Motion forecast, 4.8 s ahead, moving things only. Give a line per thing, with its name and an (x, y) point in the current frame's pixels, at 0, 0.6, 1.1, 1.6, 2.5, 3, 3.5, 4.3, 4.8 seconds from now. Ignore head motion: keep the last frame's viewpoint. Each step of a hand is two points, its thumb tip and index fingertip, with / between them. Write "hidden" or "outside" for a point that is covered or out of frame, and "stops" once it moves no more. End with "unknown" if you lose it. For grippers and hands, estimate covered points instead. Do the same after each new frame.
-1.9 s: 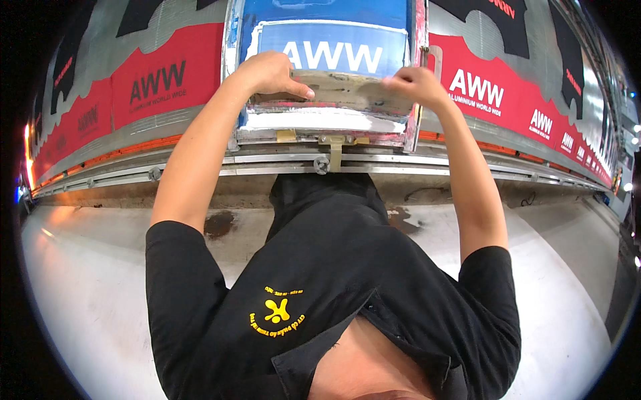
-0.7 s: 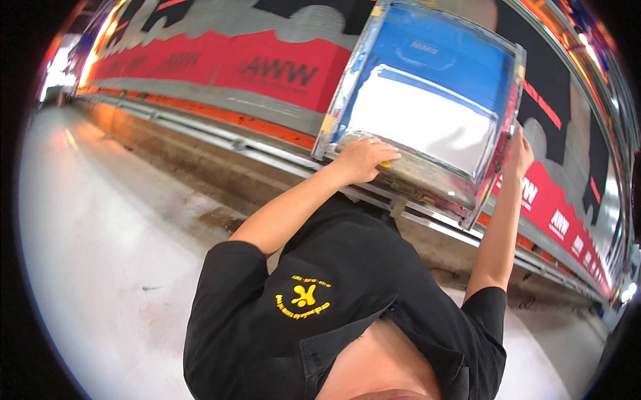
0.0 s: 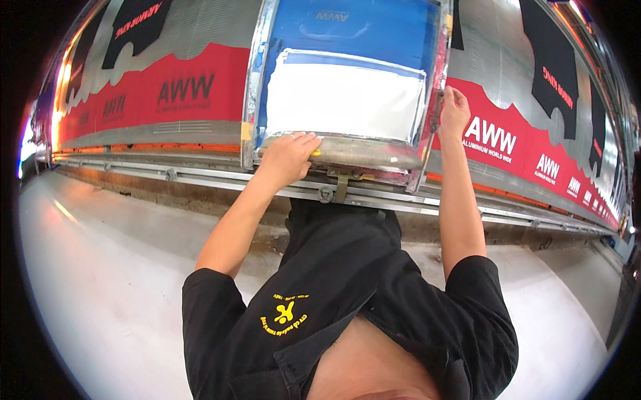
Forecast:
wooden-handled squeegee: (346, 152) (359, 54) (356, 82) (342, 173) (359, 61) (355, 72) (346, 134) (339, 123) (356, 59)
left hand: (304, 158)/(318, 138) (324, 60)/(322, 51) (316, 87)/(299, 76) (290, 175)/(294, 149) (317, 71)/(303, 58) (313, 78)/(293, 69) (307, 133)/(297, 118) (316, 128)/(288, 108) (325, 61)/(314, 52)
right hand: (448, 87)/(448, 88) (442, 79)/(444, 81) (396, 94)/(408, 87) (393, 185)/(391, 172) (396, 82)/(412, 77) (396, 90)/(415, 86) (389, 136)/(401, 131) (383, 130)/(400, 118) (448, 88)/(447, 89)

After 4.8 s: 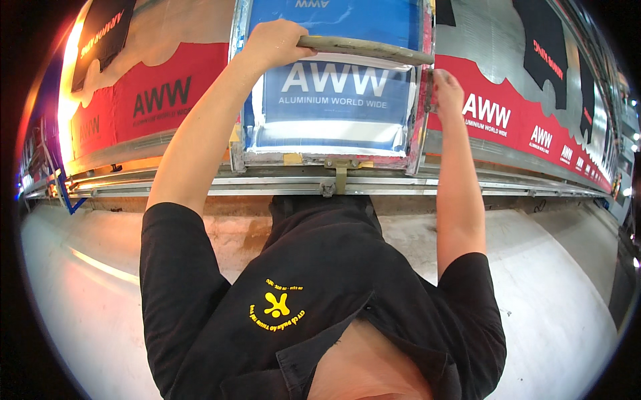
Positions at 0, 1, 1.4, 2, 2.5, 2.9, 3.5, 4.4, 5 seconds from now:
blue mesh screen-printing frame: (335, 60) (336, 64) (336, 67) (465, 162) (486, 228) (481, 224) (496, 251) (336, 375) (85, 184)
wooden-handled squeegee: (346, 48) (340, 188) (315, 119) (408, 123) (483, 181) (478, 186) (498, 219) (203, 388) (70, 248)
left hand: (312, 53)/(299, 44) (310, 200)/(325, 182) (286, 160)/(274, 152) (394, 114)/(401, 134) (477, 179)/(466, 182) (475, 182)/(464, 194) (495, 219)/(478, 222) (185, 386)/(208, 353) (59, 255)/(67, 234)
right hand: (442, 69)/(440, 70) (443, 78)/(440, 76) (465, 80)/(457, 83) (527, 253)/(522, 249) (508, 301)/(500, 298) (494, 311)/(490, 304) (499, 311)/(490, 308) (430, 374)/(415, 368) (142, 343)/(147, 285)

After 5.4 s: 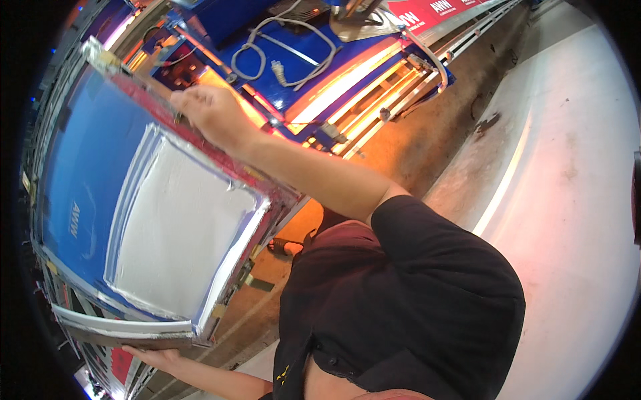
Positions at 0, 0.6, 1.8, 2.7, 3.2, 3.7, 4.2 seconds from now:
blue mesh screen-printing frame: (140, 205) (365, 64) (373, 77) (369, 82) stops
wooden-handled squeegee: (125, 335) (301, 69) (304, 63) (390, 55) (399, 93) (412, 162) (391, 52)
left hand: (119, 346)/(122, 328) (299, 58)/(288, 65) (303, 50)/(302, 62) (369, 59)/(355, 53) (370, 99)/(349, 93) (366, 175)/(367, 154) (364, 59)/(344, 55)
right hand: (179, 100)/(181, 111) (469, 54)/(462, 58) (460, 70)/(460, 71) (449, 60)/(457, 60) (427, 97)/(436, 90) (449, 165)/(449, 154) (427, 62)/(436, 60)

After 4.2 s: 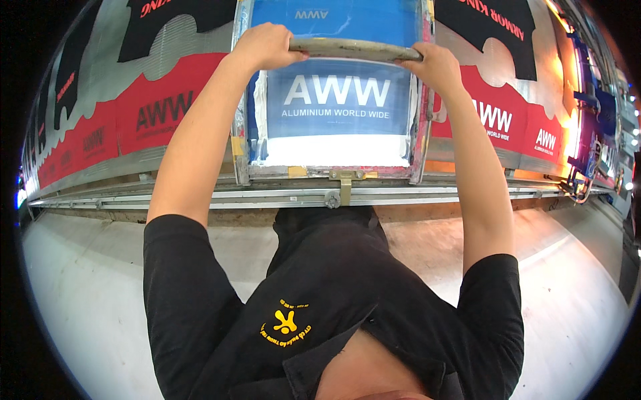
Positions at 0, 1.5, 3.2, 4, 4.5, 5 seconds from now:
blue mesh screen-printing frame: (335, 70) (335, 70) (340, 87) (335, 69) stops
wooden-handled squeegee: (346, 49) (350, 154) (337, 191) (351, 129) (352, 53) (352, 117)
left hand: (305, 60)/(283, 54) (317, 165)/(295, 151) (294, 199)/(304, 178) (303, 139)/(315, 118) (312, 62)/(299, 52) (311, 127)/(295, 115)
right hand: (399, 63)/(414, 59) (391, 158)/(408, 150) (464, 77)/(459, 80) (440, 75)/(441, 75) (436, 61)/(453, 54) (400, 119)/(405, 112)

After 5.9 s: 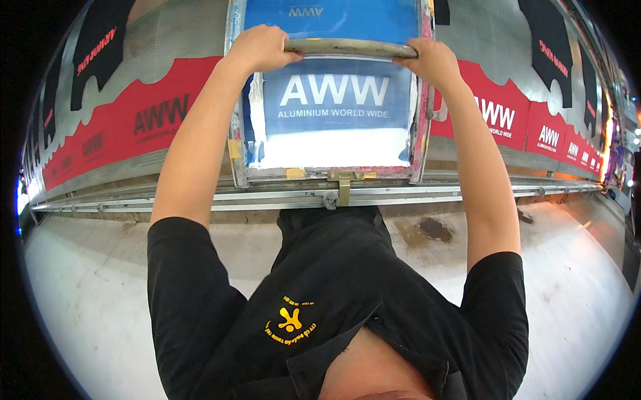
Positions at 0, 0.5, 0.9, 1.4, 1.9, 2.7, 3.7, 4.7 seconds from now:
wooden-handled squeegee: (343, 47) (344, 131) (344, 49) (343, 152) (325, 144) (342, 71) (333, 177) (343, 49)
left hand: (301, 59)/(280, 52) (296, 139)/(286, 128) (299, 59)/(279, 53) (303, 159)/(289, 145) (307, 161)/(271, 143) (304, 75)/(312, 64) (305, 183)/(315, 161) (305, 61)/(291, 51)
right hand: (395, 60)/(407, 54) (397, 129)/(400, 125) (390, 63)/(408, 55) (392, 146)/(401, 145) (368, 160)/(388, 129) (436, 75)/(434, 78) (443, 81)/(440, 80) (427, 55)/(435, 48)

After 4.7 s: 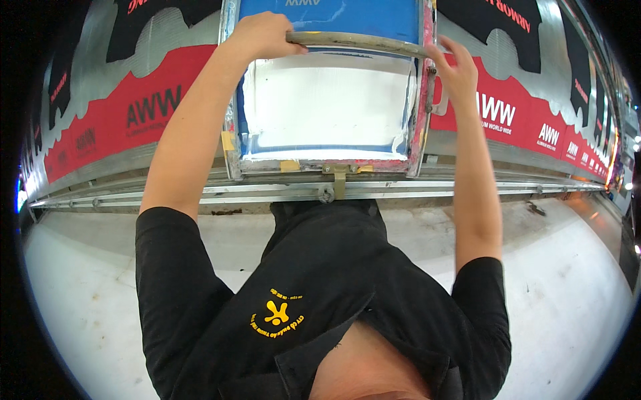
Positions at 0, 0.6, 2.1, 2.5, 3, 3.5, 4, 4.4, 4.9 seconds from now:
blue mesh screen-printing frame: (330, 60) (330, 60) (330, 60) (330, 60) (330, 60) (330, 60) (330, 60) (332, 65) (327, 81)
wooden-handled squeegee: (340, 41) (342, 145) (340, 135) (344, 39) (345, 157) (343, 136) (334, 57) (332, 73) (322, 199)
left hand: (300, 53)/(286, 43) (295, 156)/(283, 137) (296, 144)/(283, 128) (302, 49)/(280, 42) (302, 166)/(285, 153) (320, 152)/(285, 136) (299, 64)/(271, 51) (290, 86)/(301, 68) (286, 202)/(295, 184)
right hand: (428, 49)/(436, 43) (397, 146)/(400, 141) (389, 140)/(396, 130) (389, 52)/(409, 43) (393, 156)/(402, 149) (381, 154)/(402, 128) (452, 70)/(450, 77) (444, 66)/(443, 71) (469, 78)/(460, 82)

